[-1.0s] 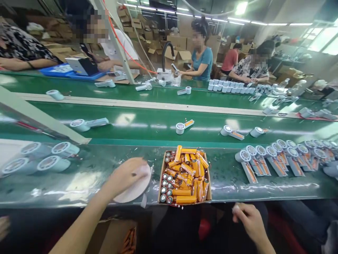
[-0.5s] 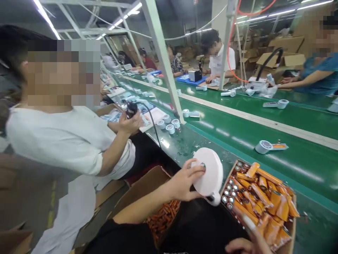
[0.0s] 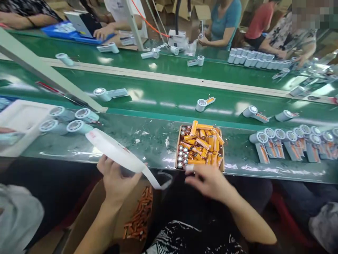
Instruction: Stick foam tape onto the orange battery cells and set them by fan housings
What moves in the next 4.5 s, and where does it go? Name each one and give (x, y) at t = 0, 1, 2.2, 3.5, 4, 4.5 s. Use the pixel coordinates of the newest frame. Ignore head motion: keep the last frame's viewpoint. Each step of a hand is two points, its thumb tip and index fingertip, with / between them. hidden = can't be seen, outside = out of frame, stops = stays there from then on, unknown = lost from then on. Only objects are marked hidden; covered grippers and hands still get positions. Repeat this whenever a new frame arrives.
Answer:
white foam tape roll: (155, 152) (167, 151) (197, 143) (143, 142) stops
orange battery cell: hidden (211, 153) (222, 141) (249, 153) (239, 118) (207, 111)
light blue fan housing: (109, 94) (109, 94) (109, 94) (135, 95) (199, 115) hidden
right hand: (182, 182)/(184, 174) (203, 161)/(200, 139) (222, 142)/(228, 134) (247, 155)/(254, 149) (237, 122)/(245, 114) (205, 116)/(206, 112)

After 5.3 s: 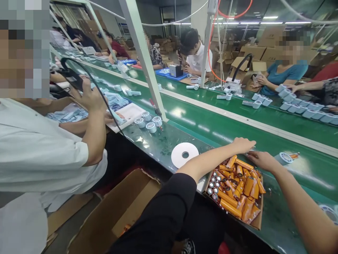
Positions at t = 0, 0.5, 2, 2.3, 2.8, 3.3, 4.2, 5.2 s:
orange battery cell: (286, 162) (294, 171) hidden (286, 150) stops
light blue fan housing: hidden (275, 164) hidden (277, 148) stops
left hand: (249, 149)/(251, 149) (256, 153)/(250, 147) (192, 129)/(190, 128) (192, 129)/(189, 130) (192, 128)/(188, 130) (192, 128)/(189, 129) (192, 128)/(189, 129) (178, 170)/(183, 154)
right hand: (247, 157)/(245, 157) (264, 164)/(260, 161) unknown

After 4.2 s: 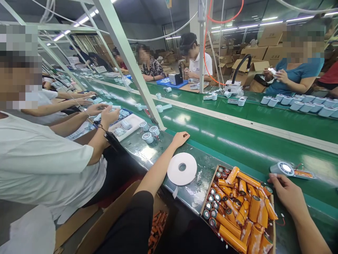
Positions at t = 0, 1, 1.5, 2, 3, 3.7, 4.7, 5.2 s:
white foam tape roll: (182, 168) (176, 161) (175, 171) (175, 182) (200, 198) (173, 176) stops
orange battery cell: hidden hidden hidden (263, 215) (269, 253) outside outside outside
left hand: (190, 135)/(188, 137) (173, 185)/(177, 167) unknown
right hand: (268, 175)/(269, 179) (288, 175)/(283, 183) outside (254, 213)/(260, 202) (251, 253)/(261, 236) outside/(245, 243) unknown

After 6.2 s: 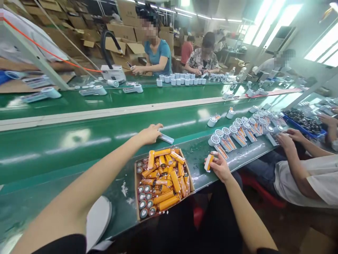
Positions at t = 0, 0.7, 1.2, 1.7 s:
white foam tape roll: (98, 220) (98, 220) (98, 220) (84, 220)
orange battery cell: (209, 162) (169, 135) (172, 134) (167, 144)
light blue fan housing: (163, 137) (162, 135) (166, 130) (161, 141)
right hand: (209, 163)/(210, 154) (170, 138)/(168, 135) (172, 135)/(171, 135) (146, 205)/(144, 193)

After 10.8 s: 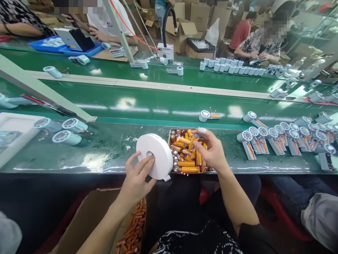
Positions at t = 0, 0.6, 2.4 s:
white foam tape roll: (154, 156) (157, 158) (178, 162)
orange battery cell: (193, 142) (207, 142) (220, 145)
left hand: (153, 169)/(156, 160) (155, 171)/(159, 161) (173, 179)/(189, 171)
right hand: (193, 142)/(190, 133) (210, 146)/(208, 152) (225, 146)/(222, 134)

